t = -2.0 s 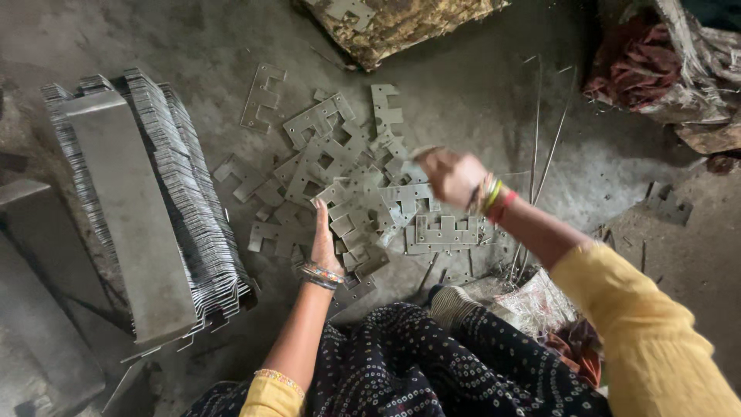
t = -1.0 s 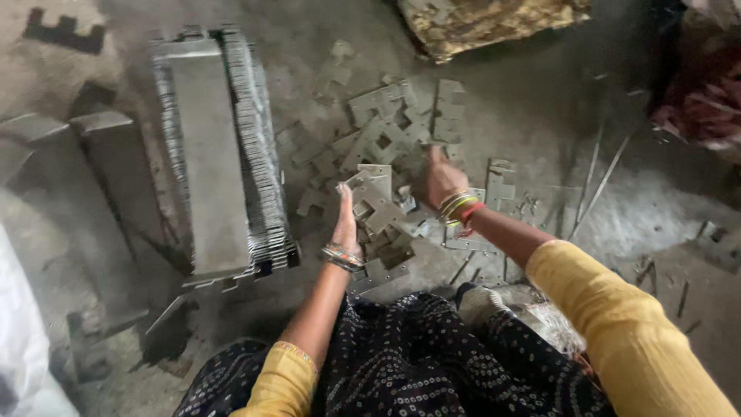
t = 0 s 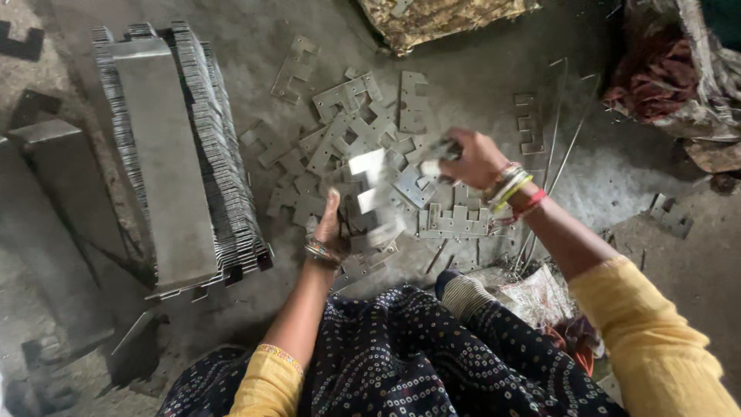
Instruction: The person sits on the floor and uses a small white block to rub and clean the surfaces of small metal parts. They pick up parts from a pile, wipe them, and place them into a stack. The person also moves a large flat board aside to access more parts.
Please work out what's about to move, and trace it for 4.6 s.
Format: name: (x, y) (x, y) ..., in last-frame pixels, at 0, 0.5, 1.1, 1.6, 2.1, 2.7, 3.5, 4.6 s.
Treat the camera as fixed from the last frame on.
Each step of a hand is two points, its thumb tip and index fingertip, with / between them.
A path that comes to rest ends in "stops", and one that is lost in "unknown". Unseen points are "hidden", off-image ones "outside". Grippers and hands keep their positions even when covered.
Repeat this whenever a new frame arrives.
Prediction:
stack of E-shaped metal plates: (365, 214) (366, 204) (370, 205) (361, 209) (366, 220) (358, 221) (364, 221) (365, 239)
small dark block: (449, 151) (463, 147) (530, 125) (478, 137) (400, 156) (464, 212) (459, 196) (477, 139)
E-shaped metal plate: (413, 102) (413, 102) (413, 102) (408, 102) (374, 153) hidden hidden hidden
E-shaped metal plate: (529, 124) (529, 124) (521, 125) (359, 188) hidden hidden hidden hidden
left hand: (332, 191)/(355, 189) (352, 194)/(369, 192) (337, 193)/(361, 186) (346, 201)/(366, 199) (315, 195)/(348, 188) (322, 207)/(356, 199) (346, 208)/(363, 207) (353, 216)/(366, 214)
right hand: (444, 166)/(449, 150) (452, 161)/(457, 151) (523, 121)/(539, 114) (421, 114)/(433, 99) (400, 169)/(405, 138) (468, 220)/(459, 205) (449, 209)/(447, 189) (460, 151)/(457, 139)

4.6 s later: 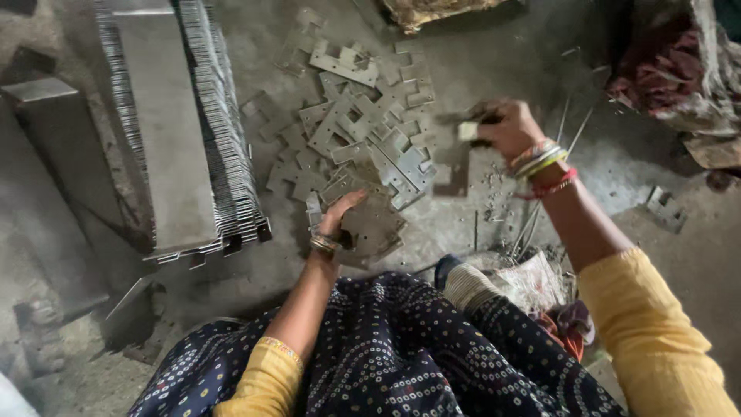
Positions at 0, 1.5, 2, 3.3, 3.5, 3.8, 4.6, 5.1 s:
stack of E-shaped metal plates: (365, 217) (355, 223) (337, 211) (168, 109) (156, 124) (117, 135) (101, 157) outside
small dark block: (484, 122) (403, 165) (428, 160) hidden hidden hidden hidden hidden
left hand: (355, 193)/(367, 192) (324, 189)/(347, 185) (315, 189)/(342, 183) (208, 139)/(191, 74) (205, 161)/(186, 101) (152, 113)/(132, 94) (103, 87)/(79, 89) (149, 118)/(54, 81)
right hand: (466, 133)/(463, 120) (403, 172)/(403, 150) (429, 173)/(432, 145) (198, 128)/(224, 22) (196, 151)/(192, 36) (212, 136)/(175, 47) (178, 160)/(137, 80) (175, 24)/outside

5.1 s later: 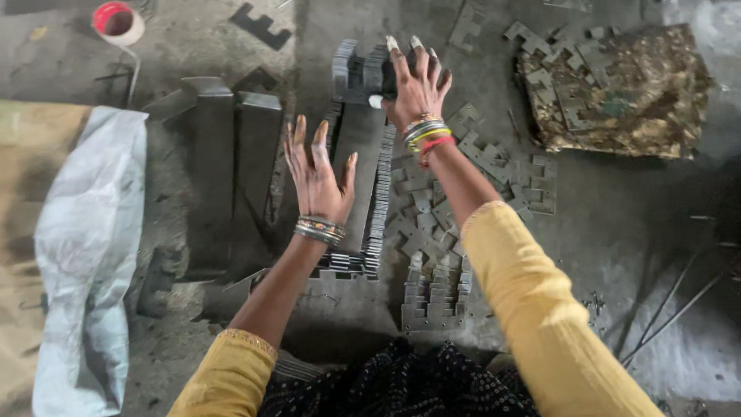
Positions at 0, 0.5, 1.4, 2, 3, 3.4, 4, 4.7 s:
stack of E-shaped metal plates: hidden hidden (436, 214) (433, 227) (421, 238) (425, 240) (430, 228) (433, 234)
small dark block: hidden hidden (509, 204) (490, 198) (468, 187) hidden hidden hidden
left hand: (356, 156)/(325, 120) (471, 210)/(456, 197) (429, 198)/(424, 202) (432, 214)/(414, 204) (421, 216)/(396, 212) (433, 221)/(408, 212) (441, 218)/(440, 212) (417, 210)/(440, 219)
right hand: (380, 106)/(398, 49) (492, 176)/(494, 156) (502, 215)/(504, 204) (488, 209)/(489, 191) (470, 200)/(467, 179) (529, 183)/(555, 172) (508, 195)/(500, 173) (505, 224)/(489, 210)

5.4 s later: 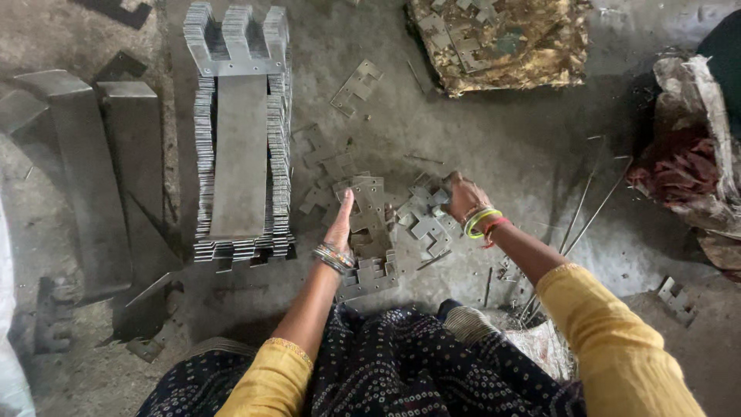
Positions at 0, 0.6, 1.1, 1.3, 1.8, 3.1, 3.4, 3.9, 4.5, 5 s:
stack of E-shaped metal plates: (367, 218) (364, 231) (353, 227) (345, 228) (345, 230) (342, 228) (346, 225) (340, 223) (338, 220) (333, 214)
small dark block: (446, 189) (424, 190) (405, 191) (386, 194) (395, 183) (396, 145) (398, 139) (386, 160) (373, 182) (392, 154)
left hand: (349, 196)/(354, 195) (333, 197)/(350, 193) (326, 206)/(336, 209) (321, 204)/(340, 205) (320, 205)/(339, 206) (310, 207)/(351, 211) (321, 201)/(348, 202) (307, 201)/(349, 207) (318, 208)/(342, 206) (314, 202)/(340, 199)
right hand: (442, 208)/(450, 181) (425, 224)/(435, 198) (401, 208)/(404, 181) (389, 208)/(393, 179) (395, 194)/(391, 180) (392, 163)/(409, 138) (383, 154)/(394, 137) (402, 190)/(380, 178) (377, 187)/(380, 171) (386, 165)/(386, 153)

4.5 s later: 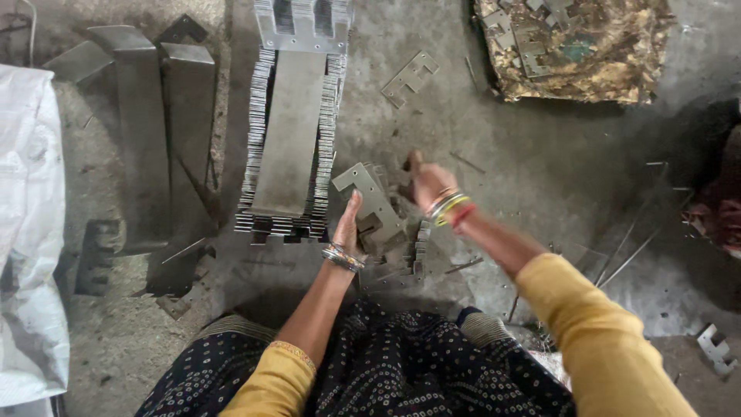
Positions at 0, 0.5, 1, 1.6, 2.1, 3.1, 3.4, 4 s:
stack of E-shaped metal plates: (303, 23) (303, 23) (303, 23) (303, 23) outside (316, 37) stops
stack of E-shaped metal plates: (370, 206) (368, 200) (368, 121) (314, 46) (310, 49) (321, 62) stops
stack of E-shaped metal plates: (396, 264) (396, 264) (396, 264) (396, 264) (396, 264) (412, 256) (417, 259) (400, 262)
small dark block: (409, 174) (434, 147) hidden hidden hidden hidden hidden hidden
left hand: (353, 191)/(376, 193) (353, 184)/(376, 186) (376, 136)/(366, 111) (294, 75)/outside (296, 83)/(249, 11) (391, 281)/(398, 216) (394, 271)/(401, 224) (387, 242)/(401, 222)
right hand: (411, 179)/(417, 163) (425, 158)/(427, 145) (402, 146)/(423, 87) (342, 74)/(379, 21) (319, 88)/(370, 25) (423, 218)/(437, 194) (421, 219)/(433, 193) (404, 264)/(406, 238)

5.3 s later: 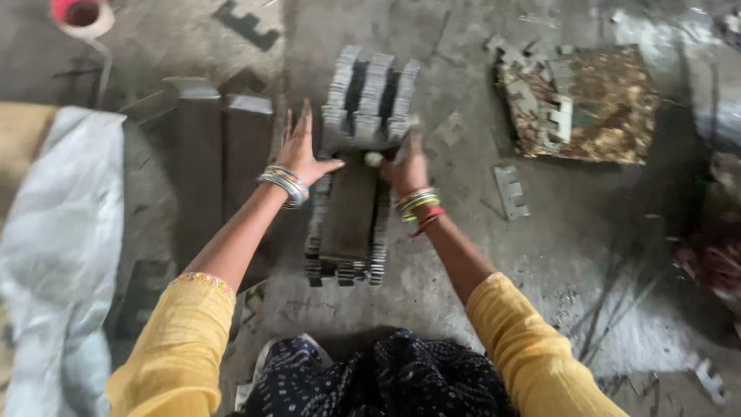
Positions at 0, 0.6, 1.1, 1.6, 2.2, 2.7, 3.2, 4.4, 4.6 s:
stack of E-shaped metal plates: (364, 137) (371, 150) stops
worn flat brown board: (579, 104) (579, 104) (579, 104) (584, 104) (580, 116) (538, 202) (528, 199) (538, 236) (516, 250)
long hooked wire rods: (619, 295) (619, 295) (655, 295) (686, 190) (633, 142) (610, 192) (600, 47) (659, 257) outside
left hand: (343, 162)/(304, 98) (372, 194)/(358, 146) (361, 242)/(372, 202) (391, 260)/(395, 208) (405, 270)/(407, 210) (511, 314)/(537, 273) (525, 261)/(530, 246) (552, 269)/(549, 256) (603, 219)/(616, 213)
right hand: (363, 154)/(404, 117) (522, 252)/(532, 220) (606, 325)/(617, 328) (630, 238)/(647, 236) (583, 205)/(594, 203) (580, 266)/(602, 243) (558, 87)/(570, 88) (633, 329)/(653, 309) (681, 318)/(701, 296)

